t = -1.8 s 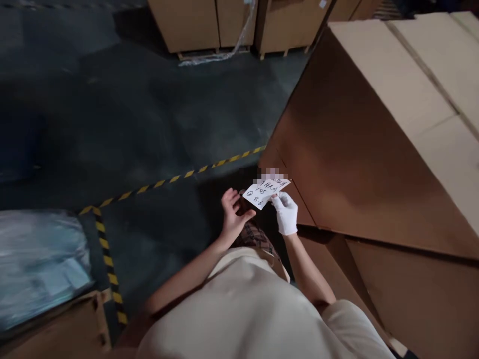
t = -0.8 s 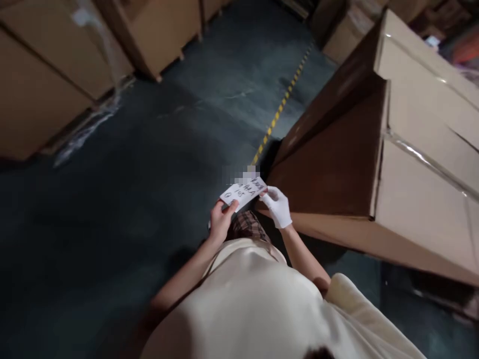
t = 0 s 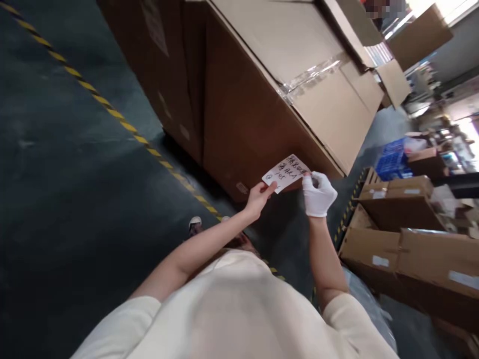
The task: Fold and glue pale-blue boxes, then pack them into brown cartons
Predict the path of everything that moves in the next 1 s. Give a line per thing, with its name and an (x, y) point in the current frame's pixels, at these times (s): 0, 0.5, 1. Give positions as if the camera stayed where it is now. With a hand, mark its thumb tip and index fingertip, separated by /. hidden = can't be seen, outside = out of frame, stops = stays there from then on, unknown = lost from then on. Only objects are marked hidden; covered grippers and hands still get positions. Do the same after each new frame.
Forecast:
left hand: (279, 180)/(275, 187) (280, 172)/(275, 183) (276, 165)/(279, 179)
right hand: (309, 173)/(308, 174) (314, 171)/(313, 174) (315, 179)/(313, 183)

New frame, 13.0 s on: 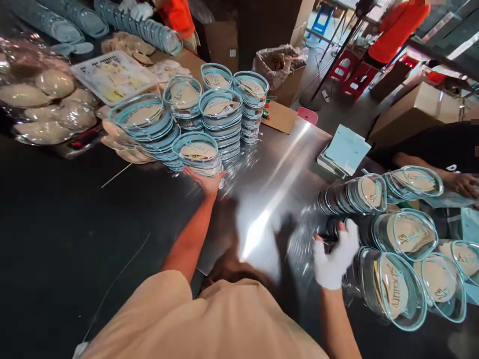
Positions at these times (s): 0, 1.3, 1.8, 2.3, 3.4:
stack of clear blue-rimmed oval cases: (222, 125) (248, 150) (331, 232) (358, 230) (358, 230)
stack of clear blue-rimmed oval cases: (251, 104) (251, 104) (251, 104) (251, 104) (302, 156)
stack of clear blue-rimmed oval cases: (199, 158) (188, 164) stops
right hand: (315, 238)/(340, 225) (240, 172)/(237, 147) (329, 252)/(325, 227) (353, 242)/(363, 240) (301, 177)/(308, 164)

